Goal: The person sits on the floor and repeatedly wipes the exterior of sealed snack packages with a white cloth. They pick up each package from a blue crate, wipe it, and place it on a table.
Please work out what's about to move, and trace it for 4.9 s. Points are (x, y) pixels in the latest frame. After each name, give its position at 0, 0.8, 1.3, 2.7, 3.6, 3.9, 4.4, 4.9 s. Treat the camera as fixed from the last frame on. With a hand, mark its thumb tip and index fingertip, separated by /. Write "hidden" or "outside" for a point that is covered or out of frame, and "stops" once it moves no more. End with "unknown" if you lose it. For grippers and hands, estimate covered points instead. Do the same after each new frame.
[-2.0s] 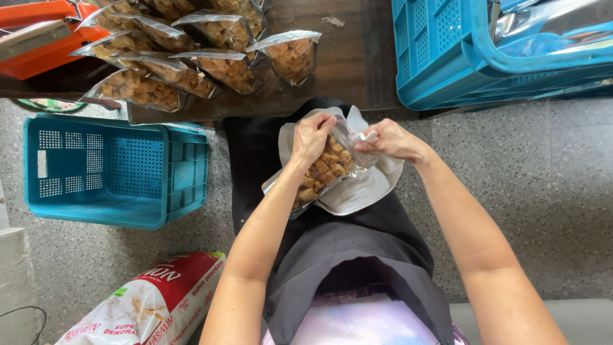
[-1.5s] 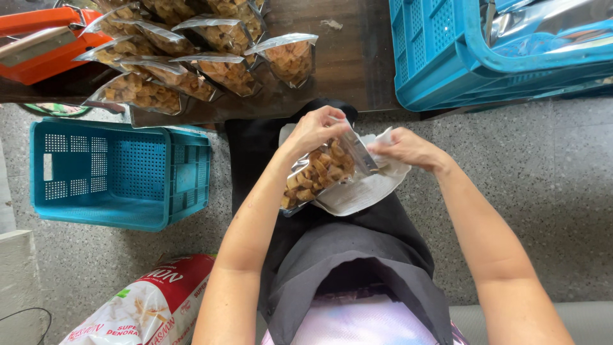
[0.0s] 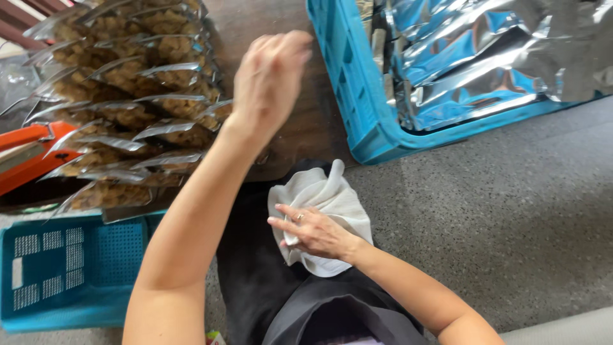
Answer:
white cloth: (324, 213) (336, 227) (336, 227) (283, 242) (275, 232) (318, 247) (321, 248) (327, 237)
clear and silver snack pouch: hidden hidden (408, 83) (307, 187) (258, 265) (277, 230) stops
left hand: (301, 64)/(300, 47) (530, 32)/(549, 7) (352, 40)/(348, 48) (257, 246)/(263, 239) (249, 249)/(257, 243) (251, 256)/(258, 249) (246, 255)/(252, 248) (243, 252)/(250, 243)
right hand: (288, 245)/(276, 218) (439, 143)/(447, 136) (445, 48)/(452, 12) (260, 264)/(243, 252) (256, 263)/(251, 246) (321, 188)/(322, 193) (354, 177)/(332, 173) (367, 169)/(345, 165)

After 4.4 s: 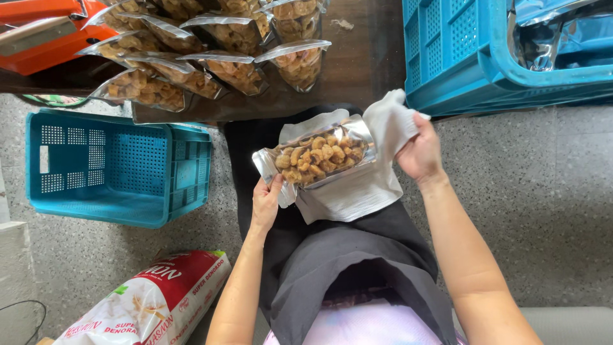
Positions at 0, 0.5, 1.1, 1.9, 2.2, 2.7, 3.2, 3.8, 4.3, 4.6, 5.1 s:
white cloth: (364, 182) (372, 173) (401, 139) (359, 157) (332, 143) (320, 141) (327, 160) (336, 162) (366, 188) (358, 190) (356, 192)
clear and silver snack pouch: (316, 158) (316, 157) (326, 150) (312, 163) (301, 199) (297, 186) (299, 187) (295, 177) (332, 170) (325, 167) (322, 165)
left hand: (280, 177)/(285, 172) (278, 172)/(284, 167) (289, 178)/(288, 175) (284, 192)/(282, 189) (283, 191)/(285, 192) (287, 175)/(286, 169) (292, 169)/(292, 166) (286, 165)/(284, 160) (335, 136)/(348, 117) (339, 122)/(333, 117) (329, 116)/(328, 113)
right hand: (418, 114)/(393, 108) (436, 108)/(408, 102) (491, 110)/(447, 84) (390, 98)/(373, 98) (303, 173)/(297, 158) (321, 174)/(313, 160) (339, 183)/(328, 164) (350, 201)/(333, 196) (385, 137)/(365, 140) (361, 161)/(367, 155) (367, 167)/(369, 166)

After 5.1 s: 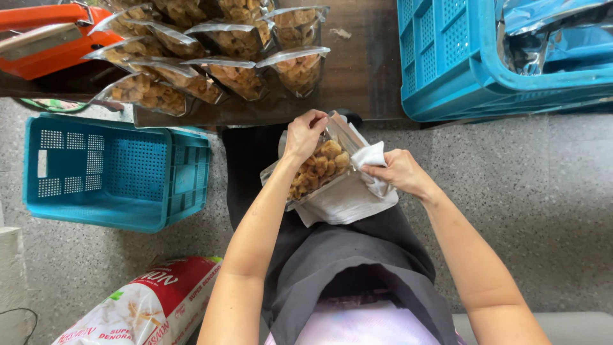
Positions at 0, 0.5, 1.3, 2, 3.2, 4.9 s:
white cloth: (354, 192) (361, 189) (380, 158) (376, 173) (359, 196) (372, 153)
clear and silver snack pouch: (321, 166) (325, 167) (329, 159) (332, 159) (326, 168) outside
left hand: (327, 117)/(326, 114) (331, 122)/(331, 119) (357, 121)/(338, 117) (357, 119)/(342, 120) (341, 123)/(341, 121) outside
right hand: (365, 167)/(367, 166) (348, 140)/(350, 140) (410, 110)/(397, 104) (408, 106)/(390, 109) (346, 131)/(356, 124) (356, 95)/(348, 90)

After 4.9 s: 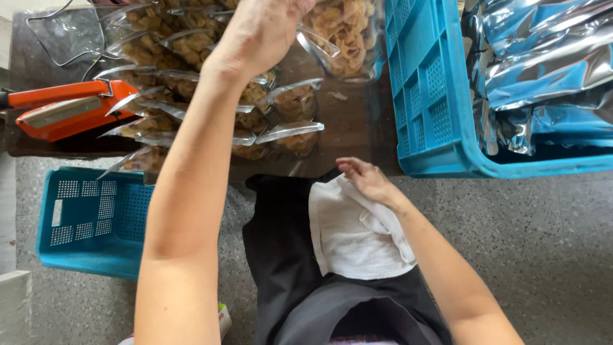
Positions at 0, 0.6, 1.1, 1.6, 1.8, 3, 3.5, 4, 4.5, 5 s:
white cloth: (356, 230) (356, 230) (356, 230) (356, 230) (356, 230) (386, 232) (349, 220) (349, 216) (357, 242) (335, 224)
clear and silver snack pouch: (343, 34) (297, 77) (294, 66) (289, 71) stops
clear and silver snack pouch: (546, 77) (546, 77) (546, 77) (553, 56) (569, 66) (306, 212) (303, 226) (304, 224) (318, 213) (302, 259)
left hand: (297, 4)/(302, 4) (275, 73)/(294, 60) (293, 88)/(307, 80) (350, 96)/(361, 73) (451, 106)/(451, 62) (276, 236)/(283, 215) (285, 239)/(296, 230) (294, 237)/(294, 220) (287, 237)/(292, 229) (285, 263)/(288, 260)
right hand: (344, 168)/(338, 160) (342, 167)/(339, 160) outside outside outside (433, 196)/(416, 193) (314, 224)/(316, 205) (326, 252)/(321, 223) (398, 175)/(385, 170) (317, 275)/(302, 246)

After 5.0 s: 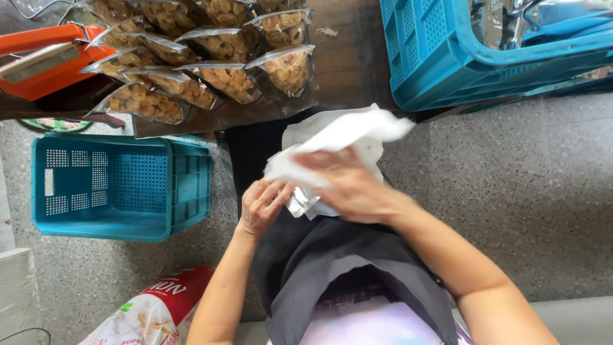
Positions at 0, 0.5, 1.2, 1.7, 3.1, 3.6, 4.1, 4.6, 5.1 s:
white cloth: (340, 139) (362, 172) (331, 157) (390, 166) (366, 175) (343, 139) (377, 154) (355, 186) (354, 188)
clear and silver snack pouch: (305, 195) (324, 168) (321, 165) (320, 163) (324, 166) (313, 187) (317, 179) (314, 176) (318, 170)
left hand: (289, 191)/(292, 185) (290, 192)/(291, 187) (298, 184)/(290, 181) (288, 175)/(285, 177) (292, 179)/(288, 183) (298, 198)/(295, 203) (313, 187)/(313, 182) (320, 134)/(318, 127) (320, 129)/(320, 128)
right hand: (323, 190)/(307, 163) (393, 124)/(380, 135) (316, 201)/(299, 179) (478, 146)/(449, 132) (382, 154)/(375, 149) (333, 168)/(325, 154) (438, 118)/(411, 111) (358, 166)/(354, 159) (338, 142)/(339, 139)

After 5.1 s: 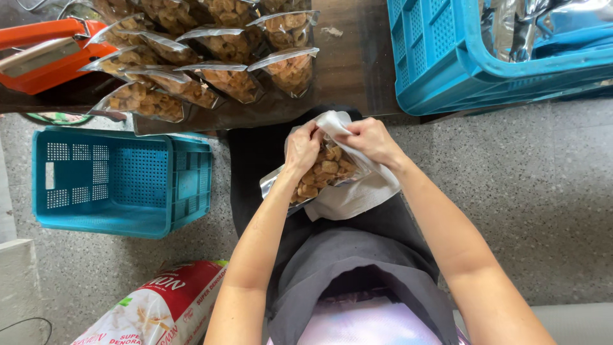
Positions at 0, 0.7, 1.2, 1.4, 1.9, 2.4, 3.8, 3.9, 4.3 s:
white cloth: (356, 187) (359, 187) (383, 169) (382, 170) (355, 185) (354, 190) (366, 183) (368, 181) (354, 169)
clear and silver snack pouch: (321, 168) (320, 168) (322, 164) (322, 163) (321, 166) (322, 169) (322, 167) (322, 166) (354, 106)
left hand: (323, 127)/(323, 126) (318, 127)/(318, 122) (346, 127)/(326, 120) (348, 129)/(331, 122) (342, 130)/(336, 119) (328, 127)/(327, 123) (330, 123)/(330, 126) (332, 124)/(331, 125) (313, 93)/(326, 90)
right hand: (341, 141)/(342, 137) (338, 133)/(334, 129) (433, 142)/(427, 133) (430, 134)/(419, 130) (353, 143)/(356, 126) (339, 138)/(345, 128) (367, 147)/(365, 153) (371, 136)/(369, 143) (347, 122)/(336, 95)

